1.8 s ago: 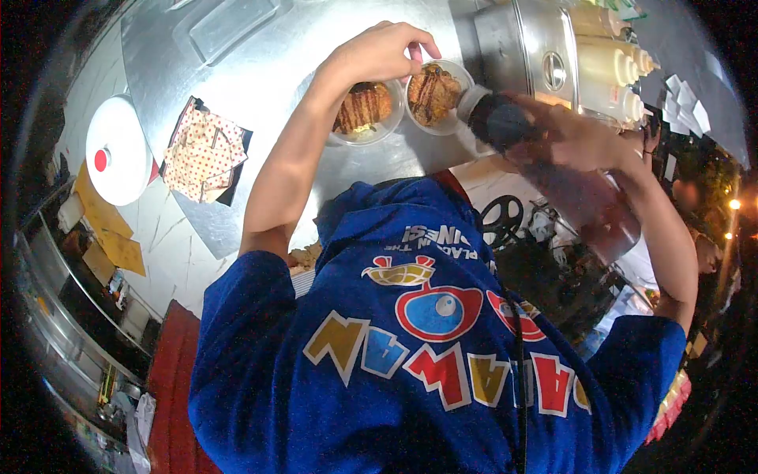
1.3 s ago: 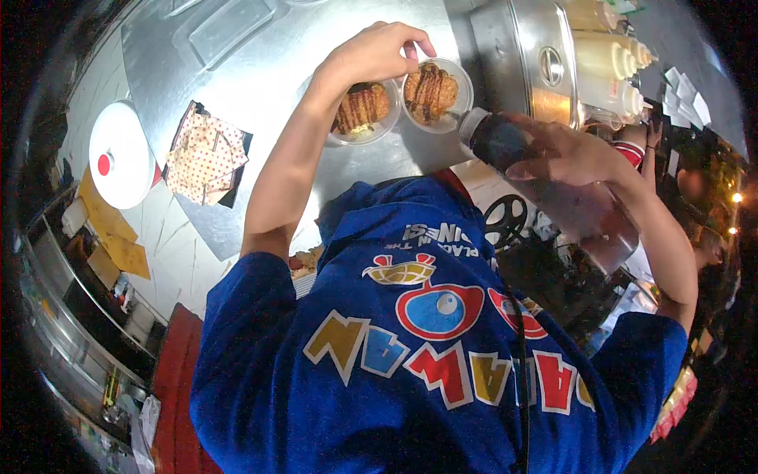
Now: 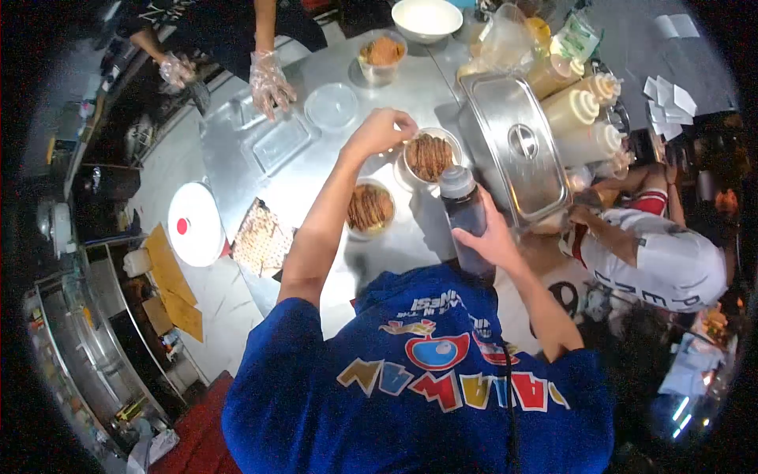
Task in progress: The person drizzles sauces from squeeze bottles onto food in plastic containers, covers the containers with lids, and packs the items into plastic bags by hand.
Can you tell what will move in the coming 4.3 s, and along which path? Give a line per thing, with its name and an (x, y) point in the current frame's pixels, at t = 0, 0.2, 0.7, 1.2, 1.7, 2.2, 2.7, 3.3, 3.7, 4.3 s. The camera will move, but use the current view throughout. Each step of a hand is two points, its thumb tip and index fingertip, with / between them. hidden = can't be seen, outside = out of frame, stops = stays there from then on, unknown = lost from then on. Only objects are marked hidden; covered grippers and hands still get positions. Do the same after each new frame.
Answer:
dark sauce squeeze bottle: (468, 225) (474, 218) (489, 214) (443, 168) (408, 151) (400, 152) (408, 153) (400, 133) (417, 139) (437, 132)
round plastic food container: (381, 57) (388, 52) (377, 108) (345, 144) (332, 144) (336, 142) (338, 142) (342, 142) (345, 142) (350, 141)
left hand: (413, 135)/(413, 128) (397, 71)/(375, 30) (372, 131)/(373, 75) (365, 163)/(329, 109) (352, 172)/(324, 121) stops
right hand: (454, 232)/(475, 180) (462, 228)/(483, 175) (475, 230)/(497, 172) (415, 168)/(415, 139) (376, 171)/(374, 137) (368, 176)/(370, 139) (373, 169)/(372, 129) (364, 150)/(363, 123) (380, 153)/(381, 126) (399, 143)/(393, 116)

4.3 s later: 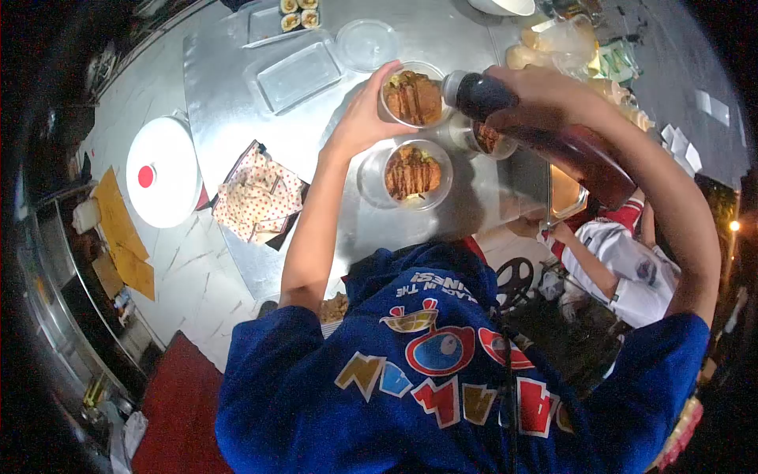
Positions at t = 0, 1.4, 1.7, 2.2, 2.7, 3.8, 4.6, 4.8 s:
dark sauce squeeze bottle: (545, 130) (502, 184) (569, 209) (690, 129) (667, 113) hidden hidden hidden
mayonnaise squeeze bottle: (612, 131) (612, 131) (612, 131) (612, 131) (613, 138) (703, 183) (611, 145) (609, 149)
round plastic food container: (415, 96) (438, 58) (454, 44) stops
left hand: (416, 131)/(397, 62) (440, 86)/(431, 24) (456, 67)/(457, 4) (653, 116)/(664, 103) (622, 162)/(637, 130) unknown
right hand: (501, 124)/(491, 89) (492, 167)/(504, 123) (567, 238)/(569, 164) (709, 129)/(714, 114) (692, 107)/(696, 98) (667, 124)/(676, 97) (624, 221)/(640, 143) (633, 191)/(616, 125)

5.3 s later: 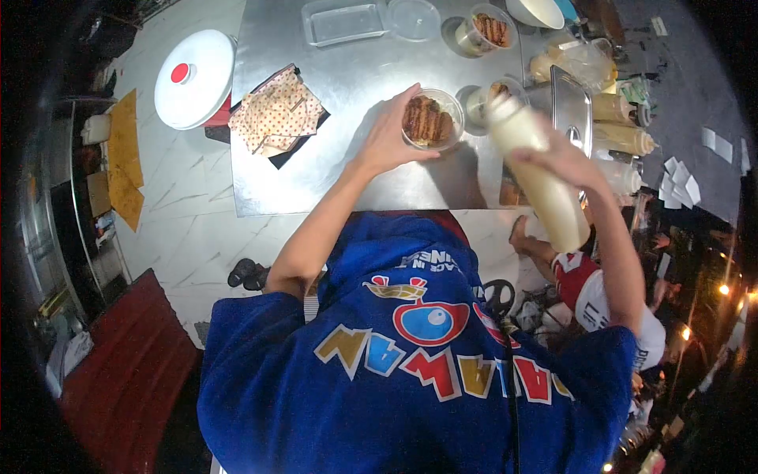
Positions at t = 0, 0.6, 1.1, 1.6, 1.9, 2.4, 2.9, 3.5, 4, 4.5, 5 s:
mayonnaise squeeze bottle: (535, 166) (508, 182) (497, 177) (507, 185) (514, 187) (526, 175) (494, 155) (561, 174) (551, 167) (562, 176) (560, 176)
round plastic food container: (431, 120) (433, 121) (435, 122) (436, 125) (435, 124) (427, 121) (446, 159) stops
left hand: (438, 156)/(417, 86) (427, 154)/(410, 90) (423, 150)/(411, 90) (425, 150)/(415, 93) (426, 146)/(416, 92) (424, 149)/(409, 91) (429, 82)/(445, 44) (487, 120)/(512, 76) (479, 121)/(505, 78) (477, 118)/(508, 78) (492, 100)/(512, 59)
right hand: (518, 152)/(524, 117) (458, 177)/(459, 131) (440, 143)/(446, 133) (456, 165)/(463, 141) (462, 167)/(471, 139) (473, 148)/(480, 117) (484, 152)/(484, 110) (534, 143)/(529, 133) (528, 148)/(526, 126) (538, 151)/(534, 132) (546, 149)/(527, 135)

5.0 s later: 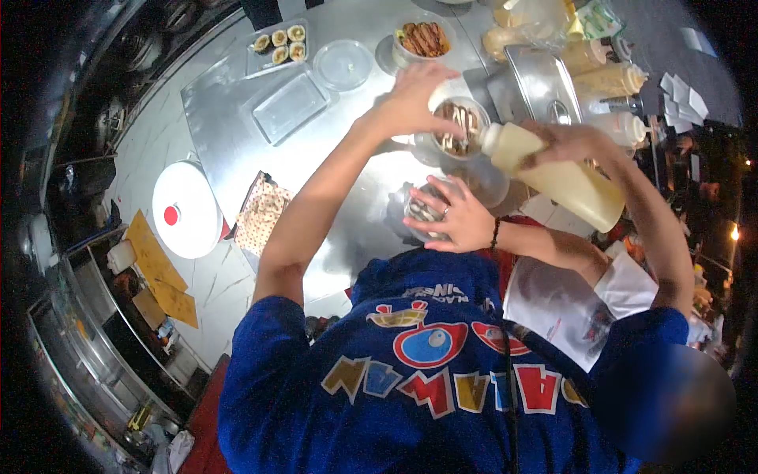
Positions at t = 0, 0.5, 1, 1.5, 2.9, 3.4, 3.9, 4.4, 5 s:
mayonnaise squeeze bottle: (554, 174) (529, 70) (533, 56) (543, 45) (641, 3) (638, 17) (637, 79) (597, 95) (603, 99)
round plastic food container: (422, 41) (432, 49) (433, 65) stops
left hand: (454, 131)/(455, 73) (439, 77)/(421, 15) (425, 90)/(418, 33) (424, 89)/(419, 34) (338, 169)/(324, 141) (326, 207)/(319, 196) (466, 124)/(475, 112) (331, 223)/(337, 216) (430, 95)/(420, 45)
right hand: (526, 169)/(506, 144) (496, 67)/(473, 37) (500, 73)/(480, 41) (512, 56)/(487, 20) unknown

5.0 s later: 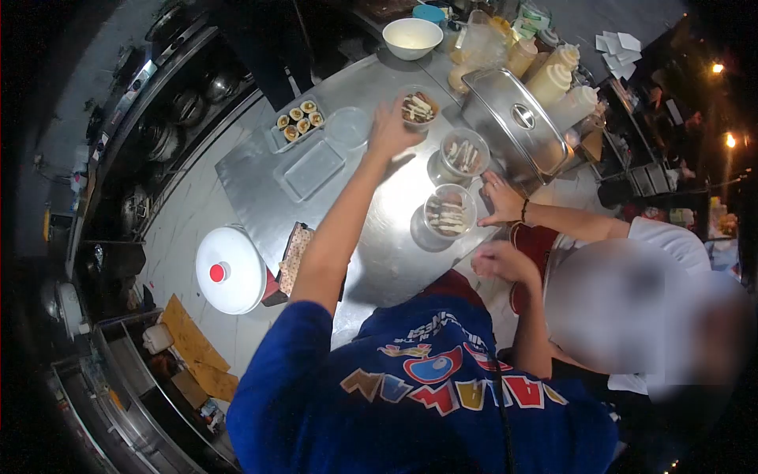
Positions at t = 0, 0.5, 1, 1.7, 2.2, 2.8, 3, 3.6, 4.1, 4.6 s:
round plastic food container: (449, 211) (449, 211) (449, 211) (449, 211) (449, 211) (449, 211) (449, 211) (449, 215) (435, 225) (444, 235)
round plastic food container: (416, 110) (407, 151) (400, 155) (400, 155) (400, 155) (400, 155) (400, 155) (408, 151) (385, 170) (385, 175)
polka dot cloth: (295, 260) (295, 260) (295, 260) (295, 260) (295, 260) (316, 265) stops
left hand: (418, 131)/(399, 95) (419, 174)/(396, 123) (385, 273)/(387, 264) (356, 355)/(361, 357) (287, 326)/(287, 321) (317, 276)/(303, 252) (317, 276)/(303, 252) (445, 127)/(435, 95) (421, 171)/(419, 152) (421, 164)/(416, 141)
right hand: (477, 265)/(477, 266) (457, 267)/(462, 266) (452, 275)/(449, 281) (421, 310)/(419, 311) (415, 309)/(411, 307) (404, 315)/(403, 311) (418, 281)/(425, 272) (430, 219)/(448, 186) (417, 239)/(416, 209) (431, 204)/(427, 176)

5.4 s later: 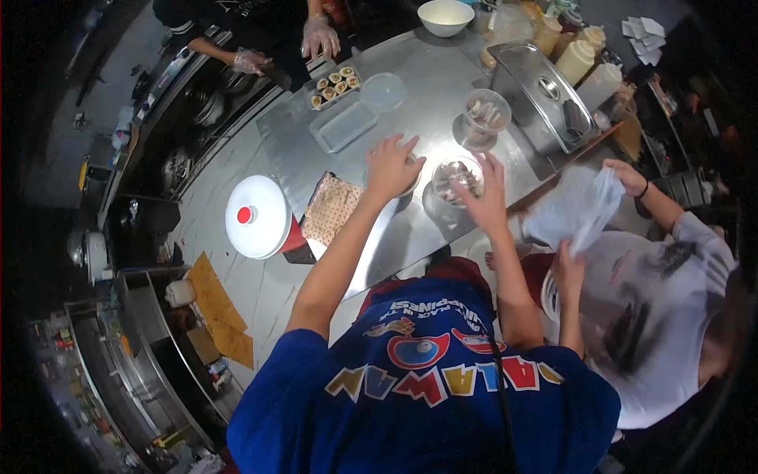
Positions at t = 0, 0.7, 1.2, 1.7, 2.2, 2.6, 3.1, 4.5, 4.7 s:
round plastic food container: (457, 180) (443, 162) (443, 162) (437, 163) (459, 156) hidden hidden hidden hidden
round plastic food container: (399, 173) (403, 188) (405, 189) (397, 196) (396, 182) (463, 133) (501, 171) hidden hidden
left hand: (423, 162)/(416, 138) (407, 227)/(387, 182) (403, 221)/(390, 185) (392, 228)/(382, 193) (384, 220)/(368, 174) (441, 188)/(425, 122) (485, 200)/(486, 159) (353, 305)/(364, 300) (338, 318)/(344, 316)
right hand: (455, 182)/(473, 153) (453, 211)/(473, 194) (433, 249)/(432, 247) (412, 175)/(419, 159) (379, 219)/(403, 178) (470, 233)/(492, 219) (385, 282)/(386, 277) (423, 298)/(426, 294) (439, 314)/(442, 306)

